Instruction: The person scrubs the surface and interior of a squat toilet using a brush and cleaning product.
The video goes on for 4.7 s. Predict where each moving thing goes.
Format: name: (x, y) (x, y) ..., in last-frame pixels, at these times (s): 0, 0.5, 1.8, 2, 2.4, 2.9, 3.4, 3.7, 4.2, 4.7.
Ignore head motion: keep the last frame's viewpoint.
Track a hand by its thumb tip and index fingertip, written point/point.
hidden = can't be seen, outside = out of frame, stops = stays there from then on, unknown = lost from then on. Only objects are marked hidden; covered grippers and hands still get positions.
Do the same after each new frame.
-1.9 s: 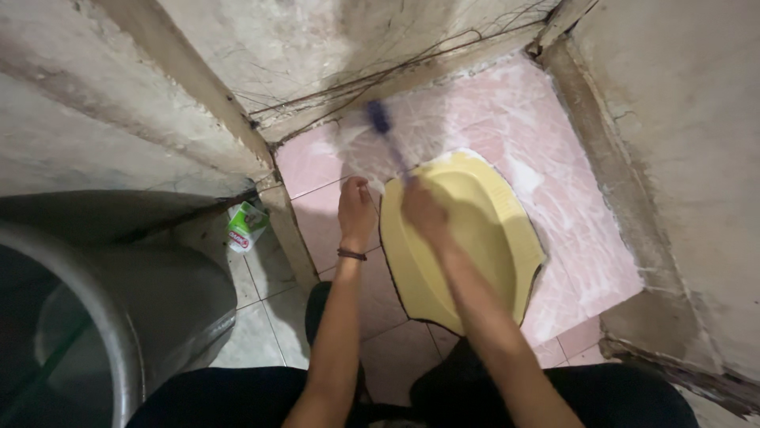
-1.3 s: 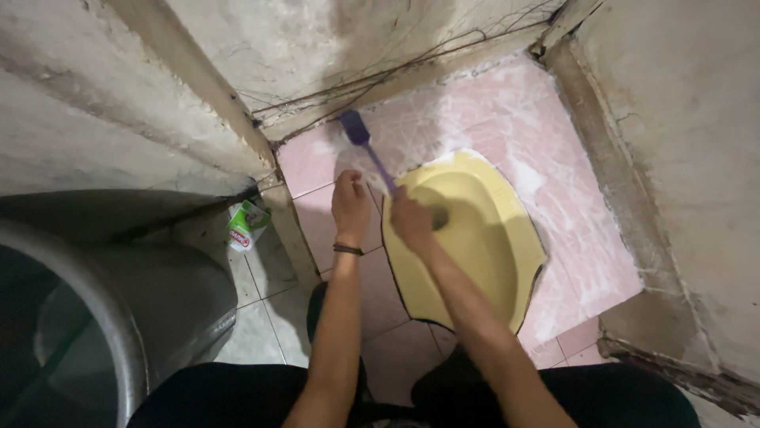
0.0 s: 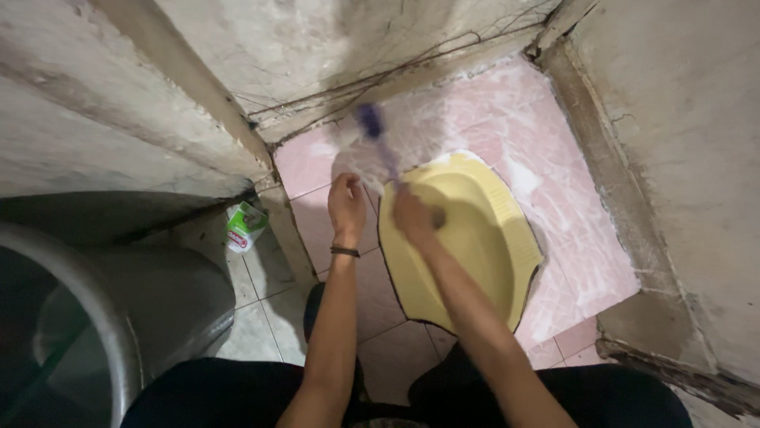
purple long-handled scrub brush: (382, 147) (371, 152) (408, 162) (477, 154) (480, 173) (473, 176) (486, 173) (435, 175) (512, 168) (540, 171)
left hand: (354, 184)/(354, 178) (353, 183)/(354, 176) (354, 186)/(356, 181) (363, 188)/(365, 185) (391, 187)/(393, 185) (422, 189)/(423, 192) (424, 194)/(424, 196) (423, 193)/(426, 196) (419, 198)/(419, 196) (423, 203)/(422, 203)
right hand: (400, 199)/(408, 185) (391, 205)/(398, 198) (435, 207)/(441, 200) (470, 206)/(477, 204) (482, 226)/(493, 222) (476, 235)/(482, 225) (481, 226)/(495, 220) (448, 225)/(455, 222) (508, 212)/(516, 206) (518, 206)/(532, 190)

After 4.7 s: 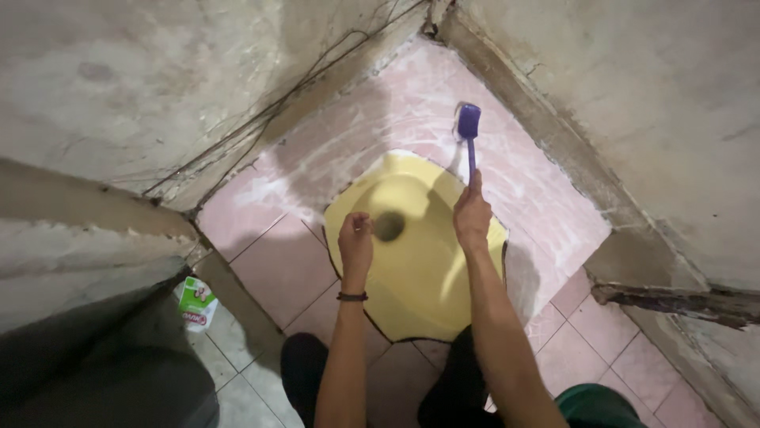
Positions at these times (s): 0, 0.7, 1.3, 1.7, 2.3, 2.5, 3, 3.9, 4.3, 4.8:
purple long-handled scrub brush: (471, 146) (409, 173) (433, 183) (417, 186) (436, 172) (385, 196) (385, 199) (388, 198) (408, 195) (355, 214)
left hand: (368, 219)/(368, 218) (398, 211)/(398, 211) (385, 205)/(387, 202) (378, 206)/(379, 203) (334, 207)/(331, 204) (334, 209)/(332, 205) (332, 214)/(330, 209) (345, 211)/(342, 205) (341, 213)/(340, 208) (315, 210)/(319, 208)
right hand: (463, 188)/(471, 168) (422, 220)/(427, 194) (441, 230)/(454, 207) (429, 230)/(438, 202) (450, 227)/(456, 207) (409, 243)/(410, 222) (409, 249)/(414, 226) (408, 249)/(412, 231) (421, 247)/(431, 223) (387, 259)/(389, 236)

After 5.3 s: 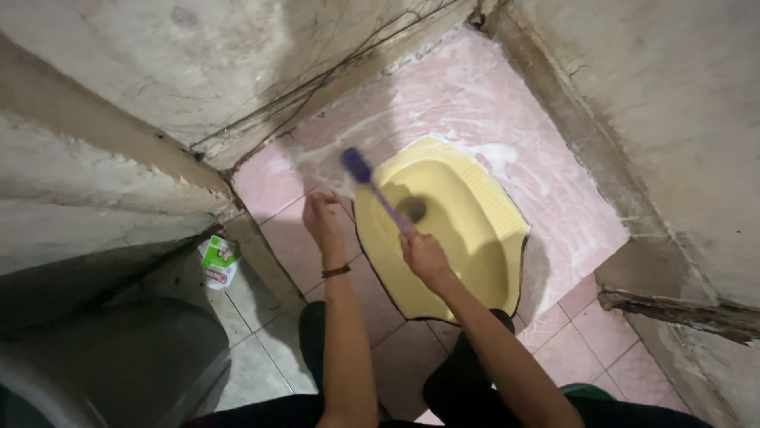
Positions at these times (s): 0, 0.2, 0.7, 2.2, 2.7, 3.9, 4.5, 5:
purple long-handled scrub brush: (378, 193) (415, 166) (409, 165) (446, 148) (437, 158) (370, 198) (315, 185) (309, 181)
left hand: (313, 192)/(331, 200) (297, 200)/(313, 205) (288, 201)/(310, 211) (309, 196)/(326, 216) (299, 204)/(311, 219) (307, 199)/(320, 217) (349, 209)/(349, 218) (323, 227)/(328, 231)
right hand: (403, 239)/(406, 215) (431, 213)/(438, 193) (426, 215)/(431, 193) (449, 194)/(460, 175) (446, 205)/(454, 188) (402, 239)/(407, 241) (345, 243)/(349, 230) (357, 202)/(357, 191)

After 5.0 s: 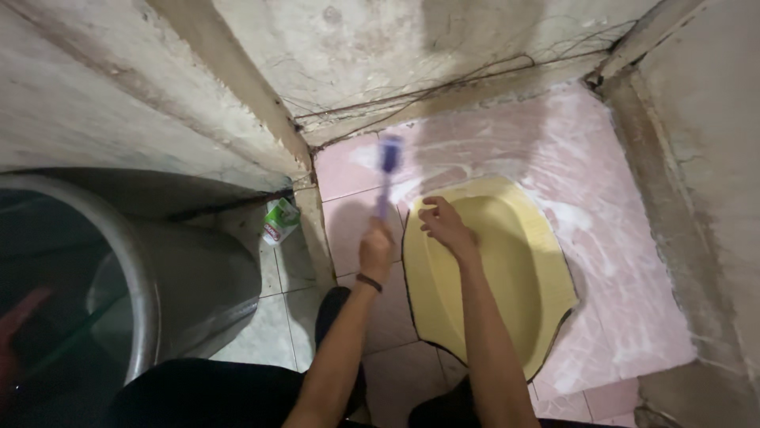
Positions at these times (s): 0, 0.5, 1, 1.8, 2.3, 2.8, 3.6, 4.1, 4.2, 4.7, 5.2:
purple long-handled scrub brush: (386, 178) (385, 175) (361, 174) (377, 181) (397, 177) (385, 172) (333, 189) (341, 195) (335, 196) (335, 204) (329, 199)
left hand: (382, 223)/(384, 229) (386, 217)/(381, 211) (369, 216)/(361, 212) (375, 221)/(369, 222) (398, 214)/(390, 218) (382, 209)/(376, 212) (341, 234)/(342, 235) (344, 238)/(335, 239) (343, 239)/(335, 240) (348, 252)/(340, 245) (341, 245)/(336, 244)

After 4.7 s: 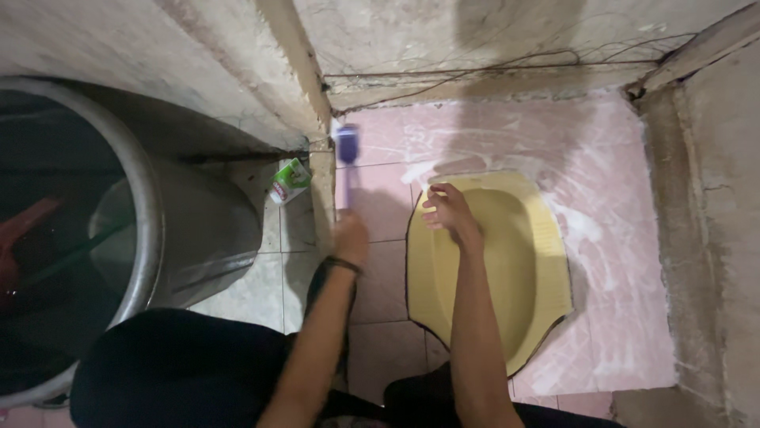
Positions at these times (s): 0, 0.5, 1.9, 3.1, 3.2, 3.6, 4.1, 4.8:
purple long-handled scrub brush: (348, 170) (343, 164) (335, 172) (383, 177) (389, 175) (384, 176) (391, 155) (362, 152)
left hand: (353, 220)/(346, 212) (348, 211)/(342, 211) (347, 221)/(341, 222) (381, 229)/(370, 221) (385, 233)/(371, 214) (397, 230)/(379, 225) (366, 215)/(365, 198) (343, 192)/(344, 192)
right hand: (429, 194)/(430, 190) (427, 189)/(428, 186) (426, 188)/(426, 184) (421, 195)/(422, 189) (421, 195)/(421, 190) (409, 217)/(407, 207) (395, 183)/(395, 187) (378, 183)/(384, 188)

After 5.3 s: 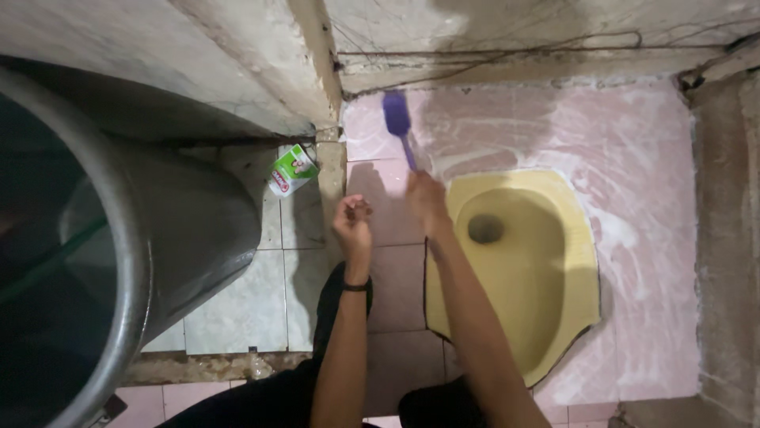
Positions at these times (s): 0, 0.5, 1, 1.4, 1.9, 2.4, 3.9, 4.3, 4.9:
purple long-handled scrub brush: (405, 138) (392, 143) (384, 156) (408, 148) (407, 162) (413, 142) (397, 147) (395, 142) (434, 135)
left hand: (360, 202)/(362, 200) (363, 203)/(364, 202) (350, 201)/(360, 198) (358, 198)/(368, 195) (392, 202)/(401, 203) (383, 195)/(390, 195) (382, 200)/(384, 196) (376, 192)/(385, 192) (372, 198)/(375, 192)
right hand: (410, 181)/(411, 187) (401, 179)/(402, 187) (398, 188)/(402, 195) (418, 182)/(420, 194) (418, 192)/(422, 202) (417, 174)/(422, 187) (411, 181)/(420, 194) (412, 175)/(414, 192) (444, 175)/(443, 172)

